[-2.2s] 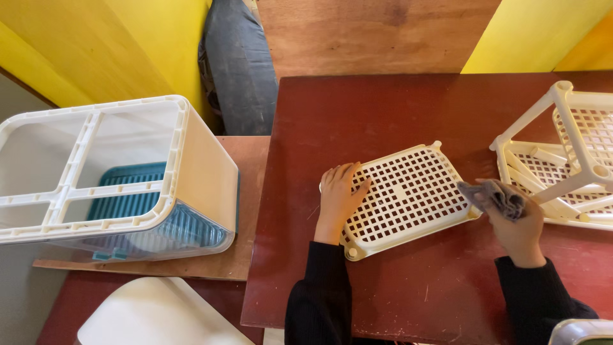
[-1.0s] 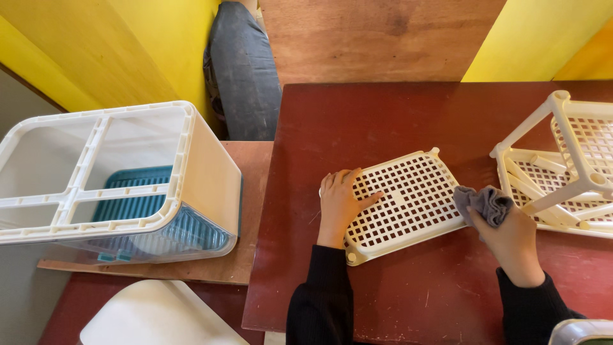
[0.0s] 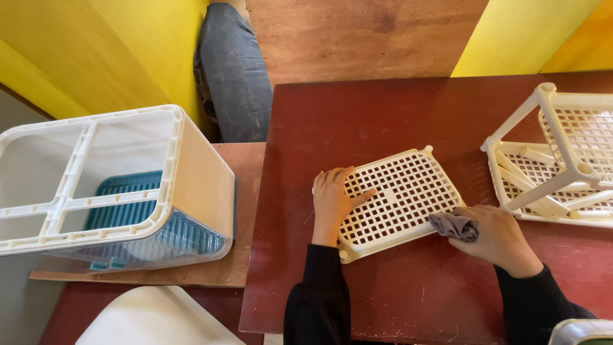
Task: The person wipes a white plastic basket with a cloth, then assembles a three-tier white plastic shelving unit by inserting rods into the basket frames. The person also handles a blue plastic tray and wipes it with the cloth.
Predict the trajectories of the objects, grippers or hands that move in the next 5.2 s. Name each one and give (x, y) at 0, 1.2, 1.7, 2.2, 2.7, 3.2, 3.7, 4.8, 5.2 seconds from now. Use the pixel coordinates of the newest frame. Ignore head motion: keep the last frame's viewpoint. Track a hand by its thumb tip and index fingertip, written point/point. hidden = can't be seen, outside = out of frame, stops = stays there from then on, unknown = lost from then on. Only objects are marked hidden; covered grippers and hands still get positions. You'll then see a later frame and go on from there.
white plastic lattice basket: (391, 201) (394, 188) (384, 162) (416, 172) (417, 174) (415, 171) (401, 169) (376, 169) (376, 169)
grey cloth: (454, 226) (410, 251) (438, 218) (438, 210) (422, 237) (420, 232) (420, 230) (408, 204) (402, 201)
left hand: (375, 193)/(351, 169) (369, 186)/(342, 167) (357, 179)/(341, 164) (385, 197)/(379, 201) (392, 195)/(396, 182) (378, 185)/(390, 173) (369, 188)/(380, 176) (349, 185)/(360, 168) (359, 191)/(363, 171)
right hand: (449, 239)/(456, 211) (402, 263)/(390, 248) (430, 227)/(423, 214) (438, 211)/(441, 198) (416, 250)/(411, 238) (415, 246)/(399, 227) (418, 247)/(406, 232) (407, 209)/(398, 196) (398, 209)/(401, 193)

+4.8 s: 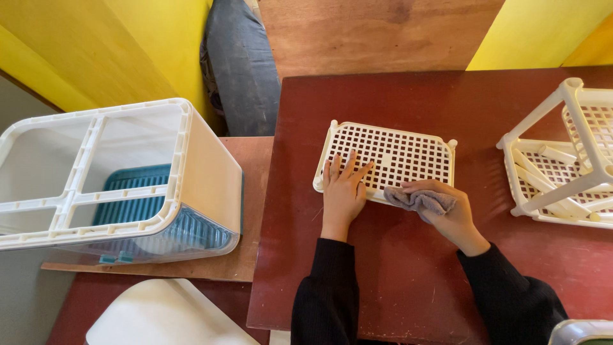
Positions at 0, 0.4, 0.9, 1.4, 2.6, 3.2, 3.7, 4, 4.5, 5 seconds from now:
grey cloth: (420, 200) (412, 198) (425, 190) (426, 188) (407, 207) (405, 215) (425, 217) (441, 219) (484, 209) (456, 214)
left hand: (358, 180)/(369, 164) (369, 187)/(373, 167) (402, 207)/(401, 194) (401, 207)/(396, 203) (390, 202)/(394, 181) (387, 200)/(396, 175) (396, 201)/(395, 177) stops
right hand: (418, 205)/(409, 193) (408, 205)/(412, 189) (429, 191)/(427, 177) (410, 203)/(426, 174) (410, 215)/(410, 197) (419, 224)/(408, 200) (440, 229)/(427, 202) (455, 229)/(444, 202) (468, 208)/(478, 201) (454, 213)/(465, 198)

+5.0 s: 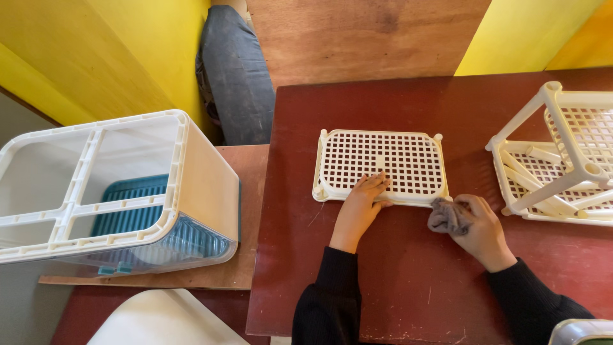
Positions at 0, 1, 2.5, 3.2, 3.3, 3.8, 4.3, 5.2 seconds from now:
white plastic lattice basket: (380, 168) (396, 185) (396, 187) (398, 184) (399, 183) (396, 185) (399, 183) (386, 175)
grey cloth: (448, 217) (463, 158) (414, 189) (406, 197) (398, 200) (411, 193) (435, 194) (456, 193)
left hand: (391, 202)/(389, 179) (411, 209)/(403, 199) (376, 192)/(366, 170) (378, 192)/(369, 168) (378, 194)/(370, 168) (420, 216)/(399, 169) (397, 225)/(404, 180) (387, 191)/(389, 178)
right hand: (446, 216)/(456, 200) (446, 166)/(462, 148) (415, 203)/(407, 182) (407, 208)/(402, 193) (402, 212)/(392, 198) (413, 204)/(408, 180) (437, 202)/(436, 186) (444, 193)/(449, 183)

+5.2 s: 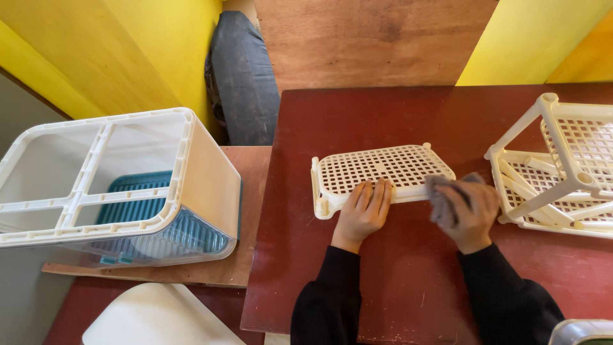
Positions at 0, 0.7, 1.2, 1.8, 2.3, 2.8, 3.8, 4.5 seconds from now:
white plastic lattice basket: (381, 177) (377, 183) (355, 191) (361, 195) (359, 177) (372, 165) (377, 161) (377, 161)
grey cloth: (450, 197) (457, 200) (475, 192) (454, 191) (445, 159) (461, 154) stops
white tiered plastic shelving unit: (563, 170) (563, 170) (563, 170) (563, 170) (563, 170) (563, 170) (587, 215) (605, 214)
left hand: (383, 194)/(385, 181) (362, 149)/(368, 144) (346, 158)/(352, 146) (367, 235)/(387, 226) (355, 213)/(373, 205) (379, 200)/(393, 190) (437, 249)/(464, 234) (455, 250)/(467, 218)
right hand: (439, 197)/(444, 188) (433, 211)/(456, 170) (421, 202)/(424, 202) (436, 200)/(443, 181) (438, 172)/(460, 146) (519, 227)/(538, 213) (544, 274)/(555, 236) (543, 244)/(550, 227)

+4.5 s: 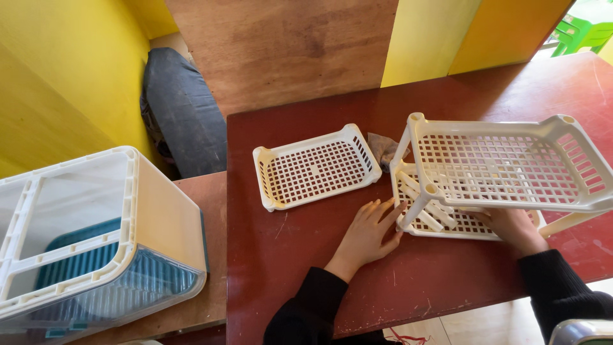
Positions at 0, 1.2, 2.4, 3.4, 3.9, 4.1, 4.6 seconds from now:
white tiered plastic shelving unit: (494, 179) (505, 184) (501, 176) (512, 188) (515, 175) (516, 172) (518, 166)
white plastic rod: hidden (489, 167) (454, 159) (464, 150) (451, 149) (453, 147) (449, 159)
left hand: (399, 234)/(403, 203) (409, 218)/(402, 194) (433, 191)/(434, 167) (460, 184)/(450, 145) (431, 169)/(440, 145) (435, 170)/(446, 148) (455, 177)/(446, 152)
right hand: (472, 213)/(475, 197) (485, 154)/(475, 164) (440, 186)/(438, 170) (443, 181)/(445, 158) (442, 184)/(442, 160) (440, 183)/(438, 159) (435, 190)/(433, 168)

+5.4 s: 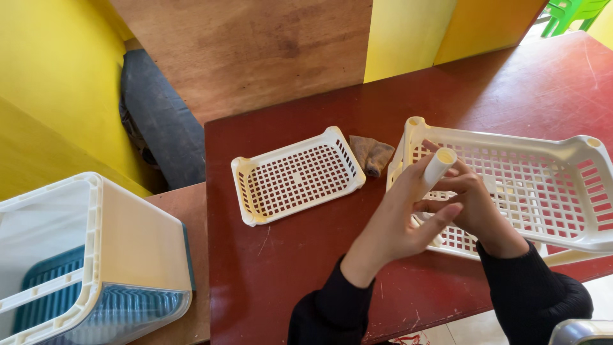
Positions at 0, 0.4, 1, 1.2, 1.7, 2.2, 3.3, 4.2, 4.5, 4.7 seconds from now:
white tiered plastic shelving unit: (502, 194) (496, 188) (493, 187) (491, 184) (494, 184) (499, 182) (466, 184) (454, 192) stops
white plastic rod: (434, 173) (437, 170) (451, 174) (446, 181) (468, 175) (468, 166) (460, 76) stops
white plastic rod: hidden hidden hidden hidden hidden hidden (587, 263) outside outside outside
left hand: (452, 210)/(435, 167) (459, 175)/(454, 194) (449, 186)/(445, 193) (448, 193)/(440, 205) (438, 191)/(432, 201) (425, 167)/(415, 173) (436, 189)/(437, 194) (403, 158)/(407, 181) (430, 168)/(422, 178) (543, 209)/(535, 198)
right hand: (417, 208)/(415, 184) (416, 239)/(408, 160) (417, 233)/(405, 194) (415, 234)/(404, 197) (457, 241)/(465, 242) (435, 214)/(440, 198) (556, 219)/(558, 221) (585, 217)/(576, 225) (567, 219)/(574, 236) (566, 220)/(571, 235)

